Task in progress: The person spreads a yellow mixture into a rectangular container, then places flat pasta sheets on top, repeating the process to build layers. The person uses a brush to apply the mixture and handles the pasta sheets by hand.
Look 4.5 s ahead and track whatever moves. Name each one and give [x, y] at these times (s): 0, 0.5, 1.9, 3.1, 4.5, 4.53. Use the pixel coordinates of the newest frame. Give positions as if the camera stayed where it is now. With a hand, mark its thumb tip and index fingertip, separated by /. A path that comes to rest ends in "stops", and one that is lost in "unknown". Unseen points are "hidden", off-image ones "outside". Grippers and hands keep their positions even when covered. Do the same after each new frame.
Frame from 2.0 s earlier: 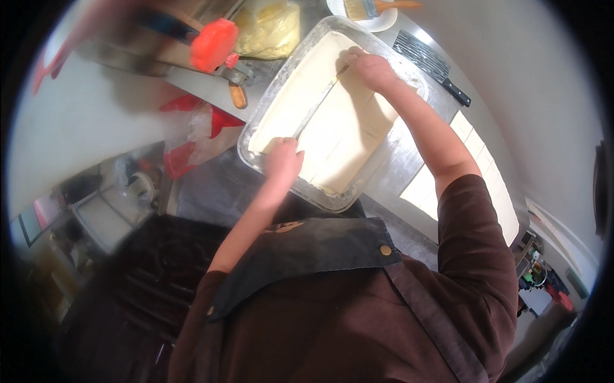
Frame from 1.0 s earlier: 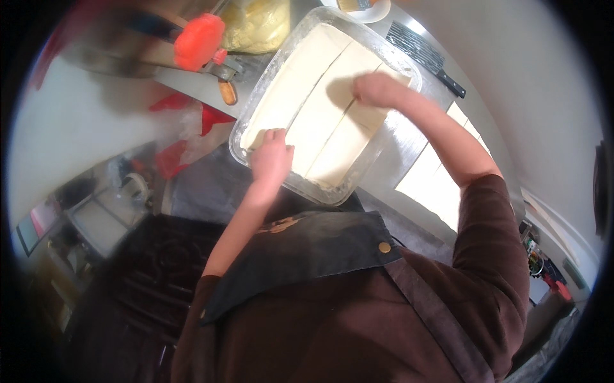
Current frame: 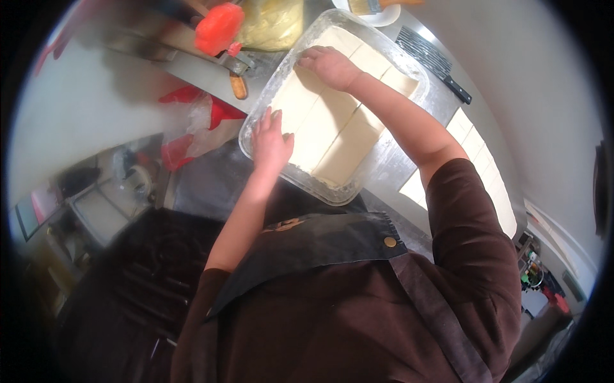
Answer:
left hand: [290, 135]/[280, 112] [341, 186]/[345, 181] [248, 148]/[239, 132] [250, 192]/[241, 175] [256, 192]/[249, 177] [256, 194]/[248, 179]
right hand: [313, 67]/[303, 62] [373, 161]/[377, 162] [287, 17]/[278, 13] [286, 110]/[285, 105] [359, 111]/[344, 104] [357, 103]/[345, 93]

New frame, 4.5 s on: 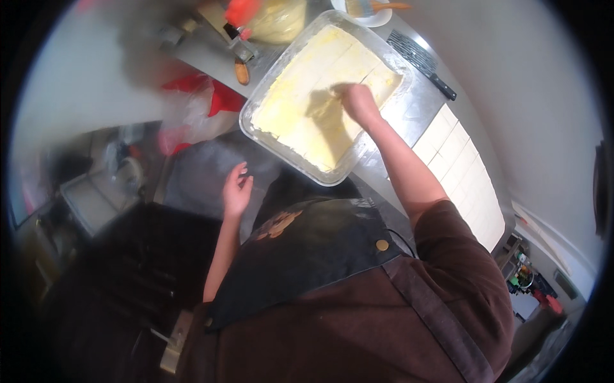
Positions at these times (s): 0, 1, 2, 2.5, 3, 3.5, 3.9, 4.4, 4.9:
left hand: [249, 177]/[243, 162] [246, 196]/[239, 182] [262, 180]/[257, 165] [253, 187]/[250, 173] [247, 195]/[245, 180] [254, 187]/[252, 172] [266, 181]/[267, 163] [281, 186]/[277, 171] [299, 151]/[283, 140]
right hand: [349, 94]/[338, 85] [308, 63]/[303, 63] [292, 103]/[294, 82] [365, 71]/[379, 61] [386, 78]/[394, 69] [339, 154]/[341, 150] [279, 134]/[275, 131] [294, 130]/[292, 127] [362, 51]/[360, 51]

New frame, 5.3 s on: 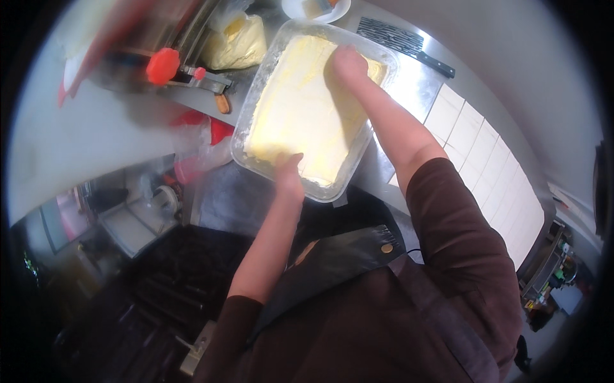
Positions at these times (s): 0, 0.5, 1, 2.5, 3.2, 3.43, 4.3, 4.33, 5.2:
flat pasta strip: [438, 115] [438, 115] [444, 155] [340, 125] stops
flat pasta strip: [462, 134] [462, 134] [462, 134] [462, 134] [462, 134] [452, 156] [435, 242] [425, 227] [312, 110]
left hand: [301, 155]/[284, 152] [312, 170]/[301, 155] [357, 176]/[344, 156] [327, 158]/[325, 155] [318, 171]/[304, 153] [314, 171]/[302, 151] [384, 201]/[391, 165] [376, 201]/[383, 170] [301, 144]/[294, 137]
right hand: [341, 53]/[342, 54] [448, 94]/[452, 87] [445, 97]/[449, 87] [374, 66]/[371, 62] [471, 111]/[469, 103] [468, 113]/[469, 106] [489, 197]/[480, 177] [487, 172]/[476, 151] [347, 55]/[344, 49]

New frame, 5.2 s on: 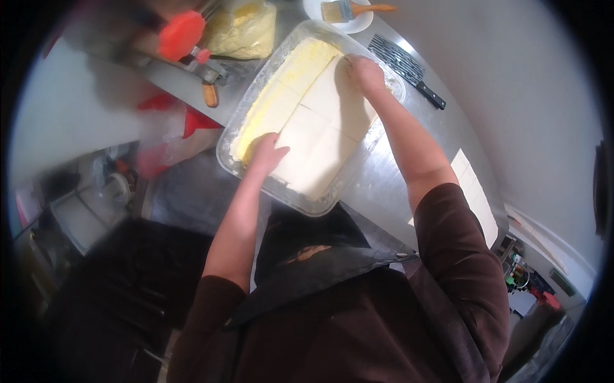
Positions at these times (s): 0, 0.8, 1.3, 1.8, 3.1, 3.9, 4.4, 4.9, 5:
flat pasta strip: [459, 168] [459, 168] [459, 168] [441, 207] [278, 99] [268, 106] [261, 120] stops
left hand: [287, 150]/[278, 141] [277, 147]/[266, 133] [276, 159]/[264, 143] [289, 160]/[276, 137] [259, 140]/[252, 132] [247, 156]/[236, 143] [235, 223]/[220, 208] [227, 217]/[213, 202] [229, 215]/[217, 199]
right hand: [351, 68]/[348, 60] [425, 122]/[428, 109] [454, 153]/[458, 146] [457, 159]/[459, 158] [331, 49]/[330, 43] [303, 42]/[292, 34] [253, 20]/[253, 15] [285, 5]/[282, 3] [313, 32]/[309, 30]

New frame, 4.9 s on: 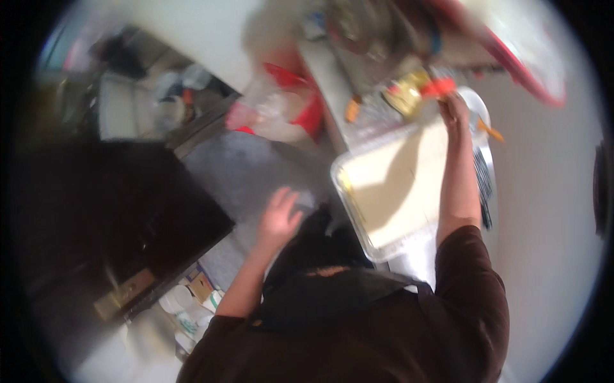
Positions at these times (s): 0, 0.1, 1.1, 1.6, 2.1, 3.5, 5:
clear rectangular plastic container: [398, 187] [398, 187] [398, 187] [398, 187] [398, 187] [398, 187] [411, 186]
left hand: [299, 214]/[296, 195] [303, 214]/[303, 194] [305, 222]/[309, 204] [310, 227]/[315, 210] [303, 230]/[309, 214] [283, 239]/[285, 222] [348, 211]/[351, 203]
right hand: [442, 87]/[439, 82] [450, 123]/[446, 119] [431, 192]/[428, 188] [381, 212]/[380, 211] [382, 212]/[382, 211] [386, 139]/[377, 138] [388, 216]/[380, 217]

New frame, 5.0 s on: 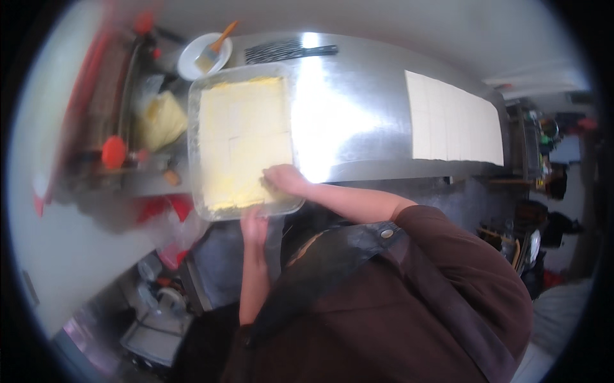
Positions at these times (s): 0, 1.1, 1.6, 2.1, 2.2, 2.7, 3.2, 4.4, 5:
clear rectangular plastic container: [246, 141] [341, 128] stops
flat pasta strip: [419, 117] [419, 117] [424, 127] [432, 113] [405, 121] [371, 128] [372, 130] [382, 126] hidden
flat pasta strip: [437, 120] [437, 120] [437, 120] [437, 120] [437, 120] [437, 120] [437, 120] [439, 128] [422, 114]
left hand: [257, 207]/[253, 200] [343, 207]/[330, 205] [382, 172]/[369, 161] [409, 171]/[402, 164] [397, 168]/[389, 163] [364, 162]/[361, 162] [367, 167]/[356, 164] [392, 172]/[379, 156] [397, 174]/[389, 173]
right hand: [266, 174]/[268, 180] [401, 78]/[398, 71] [424, 94]/[421, 90] [444, 70]/[433, 66] [402, 68]/[397, 69] [362, 77]/[358, 73] [364, 78]/[359, 77] [433, 92]/[430, 86] [425, 65]/[415, 63]

